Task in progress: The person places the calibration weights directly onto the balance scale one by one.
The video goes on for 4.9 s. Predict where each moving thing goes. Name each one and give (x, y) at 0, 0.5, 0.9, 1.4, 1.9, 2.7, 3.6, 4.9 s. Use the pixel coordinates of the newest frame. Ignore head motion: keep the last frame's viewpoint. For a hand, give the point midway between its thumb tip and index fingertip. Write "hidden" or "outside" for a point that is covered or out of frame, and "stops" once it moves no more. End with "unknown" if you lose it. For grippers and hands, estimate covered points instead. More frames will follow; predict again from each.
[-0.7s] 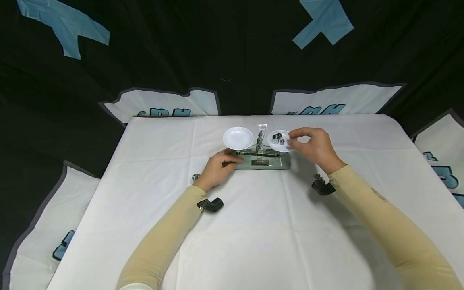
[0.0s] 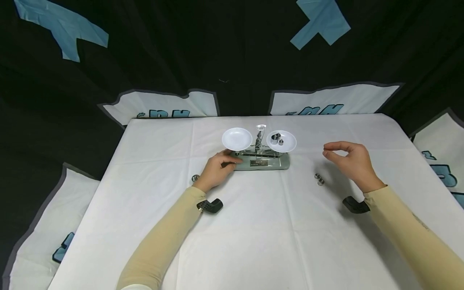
small steel calibration weight: (321, 181) (321, 181) (321, 181) (321, 182) (321, 180) (319, 180) (319, 179) (323, 171)
right hand: (317, 150) (320, 166) (318, 176) (315, 180) (313, 181) (312, 180) (311, 180) (314, 172)

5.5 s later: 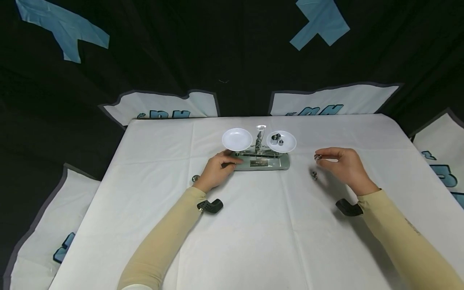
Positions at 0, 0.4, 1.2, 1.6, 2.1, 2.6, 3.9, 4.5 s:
small steel calibration weight: (318, 157) (313, 148) (298, 136) (290, 135) (285, 137) stops
right hand: (310, 158) (305, 148) (292, 137) (283, 136) (280, 139) (278, 140) (279, 139) (308, 133)

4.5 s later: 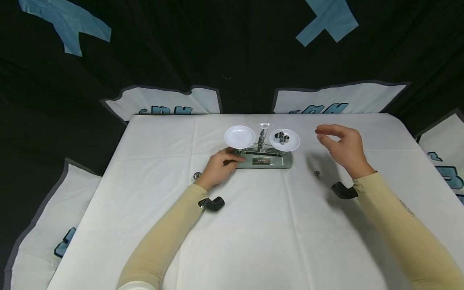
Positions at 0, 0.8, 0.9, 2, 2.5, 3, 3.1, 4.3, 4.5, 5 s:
right hand: (312, 132) (330, 152) (330, 155) (323, 166) (314, 167) (311, 171) (310, 172) (306, 177) stops

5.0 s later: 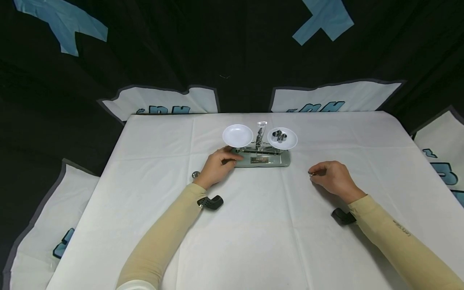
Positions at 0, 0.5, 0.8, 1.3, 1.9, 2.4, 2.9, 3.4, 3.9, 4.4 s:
smaller steel calibration weight: (312, 174) (312, 174) (312, 173) (320, 160) (311, 143) (300, 133) (291, 135) (287, 138) stops
right hand: (304, 175) (303, 175) (305, 174) (311, 161) (303, 144) (292, 135) (284, 137) (281, 139) stops

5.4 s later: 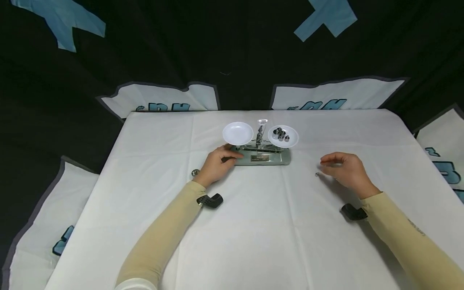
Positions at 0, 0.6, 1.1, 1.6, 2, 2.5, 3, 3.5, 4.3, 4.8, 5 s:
tiny steel calibration weight: (317, 174) (316, 173) (316, 173) (312, 169) (313, 161) (315, 151) (308, 139) (300, 128) (289, 128) (287, 131) (287, 131)
right hand: (314, 164) (309, 173) (308, 174) (306, 171) (307, 163) (307, 150) (299, 140) (292, 129) (281, 130) stops

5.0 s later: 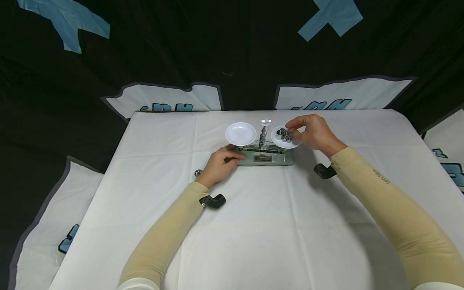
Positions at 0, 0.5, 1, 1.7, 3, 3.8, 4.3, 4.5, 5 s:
right hand: (284, 132) (284, 131) (291, 127) (314, 134) (291, 155) (279, 160) stops

